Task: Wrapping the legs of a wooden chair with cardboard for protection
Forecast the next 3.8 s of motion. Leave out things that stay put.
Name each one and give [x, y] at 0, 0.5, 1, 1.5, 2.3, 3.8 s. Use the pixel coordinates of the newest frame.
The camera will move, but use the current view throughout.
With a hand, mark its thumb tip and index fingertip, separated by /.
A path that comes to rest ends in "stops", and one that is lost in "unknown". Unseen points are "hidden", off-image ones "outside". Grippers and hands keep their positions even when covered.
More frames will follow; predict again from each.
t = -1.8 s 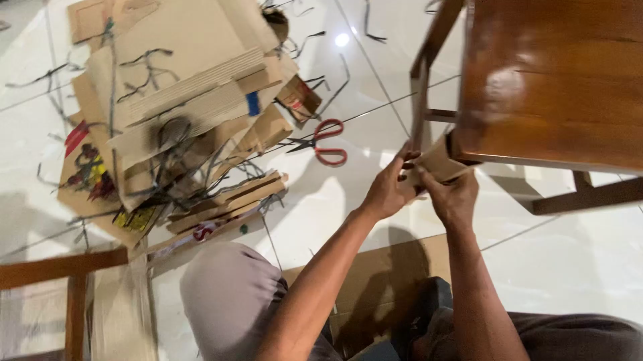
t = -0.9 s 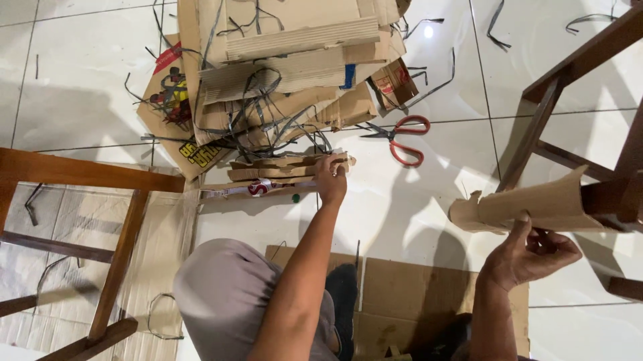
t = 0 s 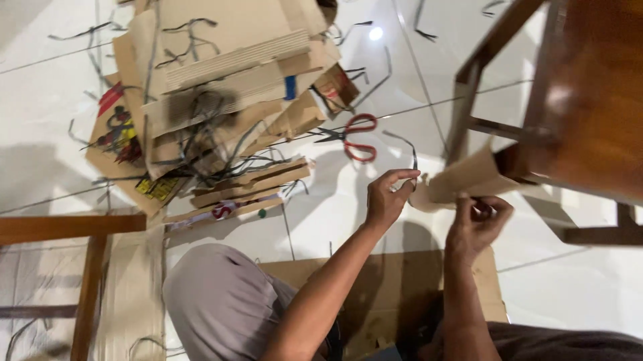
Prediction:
curled brown cardboard sleeve: [464, 180] [481, 180] [481, 183] [487, 179] [478, 187] [484, 184]
gray plastic string: [414, 160] [449, 187] [456, 195] [468, 244] [498, 217] [457, 169]
left hand: [414, 184]/[420, 175] [450, 196]/[449, 181] [458, 195]/[460, 171] [500, 195]/[475, 154] [461, 182]/[471, 160] [468, 167]/[464, 167]
right hand: [467, 194]/[487, 202] [458, 212]/[473, 204] [468, 211]/[466, 206] [551, 228]/[570, 230] [479, 188]/[481, 167] [489, 187]/[519, 196]

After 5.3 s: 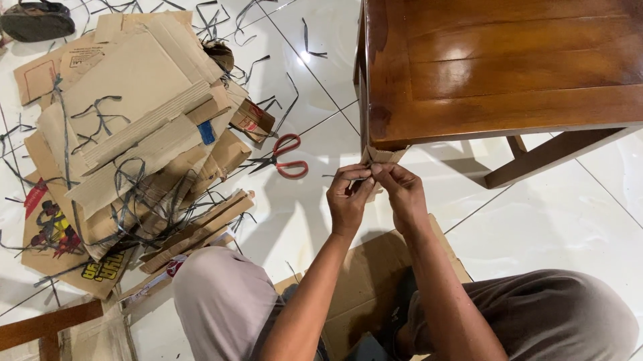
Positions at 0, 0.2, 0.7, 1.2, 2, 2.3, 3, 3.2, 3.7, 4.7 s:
left hand: [372, 178]/[369, 176] [370, 178]/[368, 173] [370, 179]/[368, 175] [355, 169]/[366, 165] [372, 176]/[369, 175] [366, 175]/[366, 177] [366, 179]/[365, 184] [362, 180]/[363, 184] [347, 176]/[352, 176] [346, 154]/[349, 153]
right hand: [373, 167]/[370, 173] [372, 167]/[371, 173] [378, 168]/[374, 174] [374, 173]/[372, 176] [377, 173]/[374, 178] [377, 174]/[375, 178] [382, 173]/[382, 172] [380, 173]/[386, 170] [391, 173]/[389, 177] [393, 184]/[380, 180]

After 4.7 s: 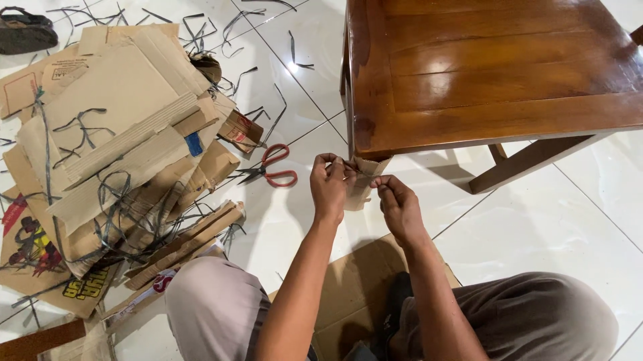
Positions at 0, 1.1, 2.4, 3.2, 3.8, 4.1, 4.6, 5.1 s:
left hand: [336, 160]/[339, 160] [352, 175]/[355, 178] [370, 180]/[367, 180] [350, 174]/[357, 183] [333, 159]/[339, 171] [338, 155]/[341, 168] [350, 141]/[350, 154] [331, 166]/[338, 183]
right hand: [383, 190]/[370, 186] [366, 191]/[368, 187] [376, 191]/[374, 186] [373, 189]/[370, 187] [380, 196]/[372, 186] [381, 199]/[371, 191] [379, 199]/[370, 202] [386, 180]/[386, 183]

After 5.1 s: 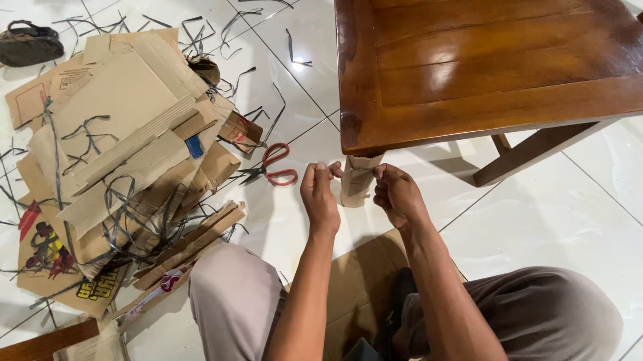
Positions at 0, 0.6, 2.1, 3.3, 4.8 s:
left hand: [322, 163]/[330, 180] [328, 144]/[334, 158] [330, 157]/[332, 165] [355, 170]/[350, 168] [351, 177]/[352, 177]
right hand: [378, 176]/[378, 178] [369, 196]/[357, 197] [365, 192]/[358, 177] [366, 181]/[365, 177] [362, 181]/[360, 181]

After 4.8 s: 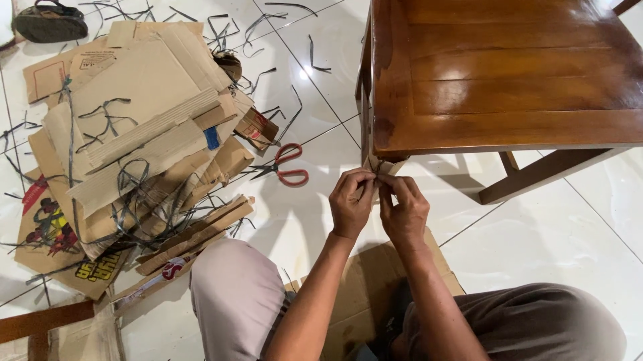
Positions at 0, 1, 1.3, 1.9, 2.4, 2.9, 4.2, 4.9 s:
left hand: [371, 177]/[374, 177] [374, 183]/[374, 179] [372, 185]/[372, 179] [366, 176]/[369, 173] [358, 165]/[362, 163] [365, 164]/[365, 167] [385, 182]/[374, 179] [371, 174]/[376, 178]
right hand: [382, 183]/[381, 182] [384, 186]/[378, 183] [383, 187]/[377, 184] [383, 184]/[384, 185] [387, 184]/[390, 186] [375, 187]/[381, 201] [365, 198]/[368, 214] [365, 198]/[369, 214]

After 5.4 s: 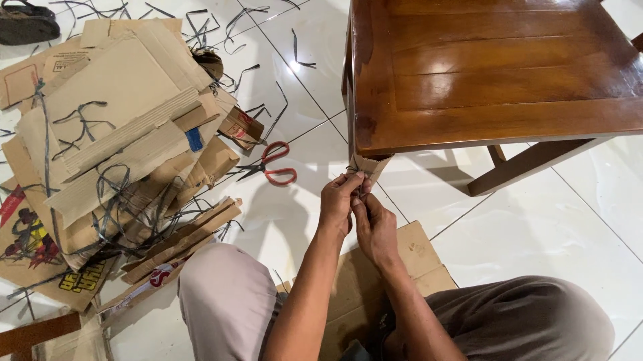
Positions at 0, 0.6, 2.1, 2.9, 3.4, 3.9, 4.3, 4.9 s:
curled brown cardboard sleeve: [369, 168] [369, 168] [367, 169] [366, 184] stops
gray plastic string: [281, 110] [281, 110] [281, 110] [281, 110] [281, 110] [277, 123] [288, 141] [322, 193]
red-handled scissors: [266, 165] [266, 165] [266, 165] [266, 165] [266, 165] [266, 165] [287, 199] [281, 204]
left hand: [361, 176]/[362, 178] [350, 183]/[347, 164] [371, 186]/[358, 157] [301, 195]/[297, 183] [295, 174]/[283, 158] [278, 177]/[272, 159] [293, 195]/[293, 190] [339, 213]/[341, 216]
right hand: [355, 200]/[356, 218] [382, 190]/[381, 186] [373, 203]/[386, 174] [305, 235]/[315, 215] [302, 257]/[309, 227] [298, 257]/[306, 226] [305, 253]/[311, 236] [334, 228]/[339, 201]

